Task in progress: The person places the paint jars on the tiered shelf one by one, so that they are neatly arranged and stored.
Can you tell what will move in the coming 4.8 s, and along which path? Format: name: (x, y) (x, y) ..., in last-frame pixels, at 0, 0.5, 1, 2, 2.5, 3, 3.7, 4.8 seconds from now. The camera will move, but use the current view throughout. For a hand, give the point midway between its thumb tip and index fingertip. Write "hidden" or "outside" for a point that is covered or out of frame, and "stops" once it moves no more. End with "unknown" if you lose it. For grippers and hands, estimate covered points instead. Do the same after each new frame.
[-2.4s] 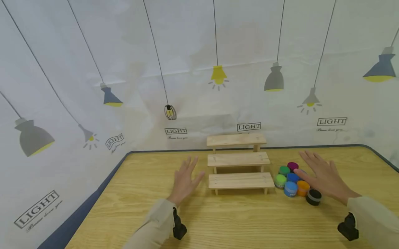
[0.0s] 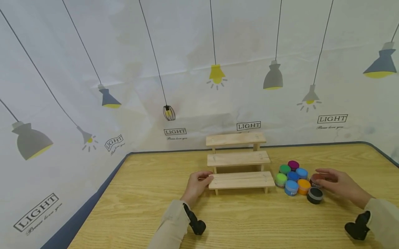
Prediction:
red-brown paint jar: (316, 181) (318, 180) (318, 171) (245, 151) (223, 141) (217, 137) stops
right hand: (310, 173) (309, 175) (309, 165) (240, 148) (220, 139) (214, 135) (213, 135) (221, 132)

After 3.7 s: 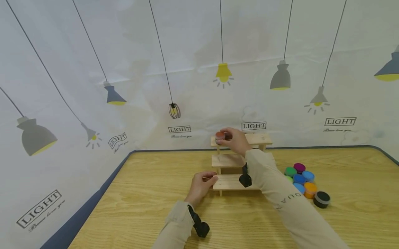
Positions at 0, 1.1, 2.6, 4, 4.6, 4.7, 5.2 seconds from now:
black paint jar: (322, 200) (322, 200) (322, 200) (322, 199) (330, 195) (330, 192) (320, 184)
right hand: (218, 136) (227, 132) (306, 174) (313, 192) (320, 187) (321, 186) (312, 175)

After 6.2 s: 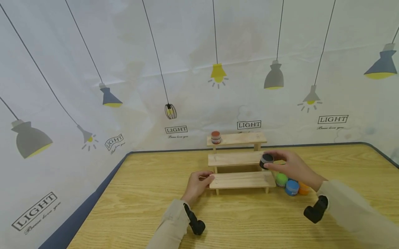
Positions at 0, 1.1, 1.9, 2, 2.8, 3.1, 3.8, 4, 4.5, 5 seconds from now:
black paint jar: (267, 161) (237, 134) (232, 137) stops
right hand: (261, 157) (234, 132) (230, 135) (230, 135) (230, 135) (231, 135) (241, 129) (250, 130) (282, 138) (299, 156)

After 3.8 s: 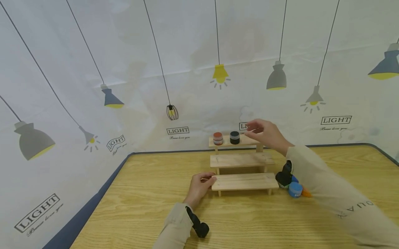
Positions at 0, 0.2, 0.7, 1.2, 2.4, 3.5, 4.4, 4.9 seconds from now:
light blue paint jar: (307, 174) (307, 174) (307, 174) (307, 174) (305, 175) (316, 180) (318, 178) (305, 162)
right hand: (243, 130) (252, 131) (285, 139) (302, 157) (299, 169) (310, 173) (310, 171) (299, 157)

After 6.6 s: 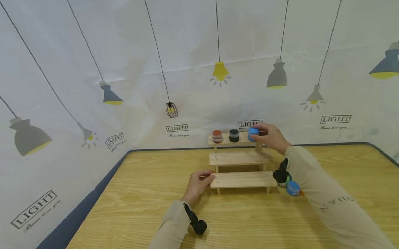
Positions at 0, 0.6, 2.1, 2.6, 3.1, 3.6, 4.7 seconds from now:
orange paint jar: (302, 192) (302, 192) (302, 192) (302, 192) (307, 187) (307, 187) (314, 182)
right hand: (249, 131) (248, 133) (293, 157) (301, 173) (297, 179) (298, 180) (305, 174)

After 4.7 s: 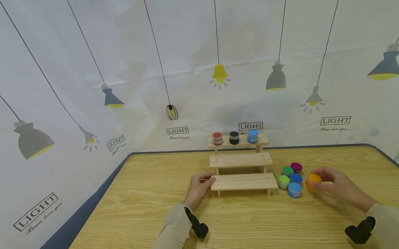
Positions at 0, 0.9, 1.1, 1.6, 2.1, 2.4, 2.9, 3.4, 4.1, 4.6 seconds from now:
orange paint jar: (314, 183) (292, 166) (279, 164) (247, 162) (228, 160) (222, 158) stops
right hand: (306, 175) (285, 161) (273, 159) (242, 158) (224, 155) (219, 153) (217, 154) (217, 155) (219, 153) (232, 150)

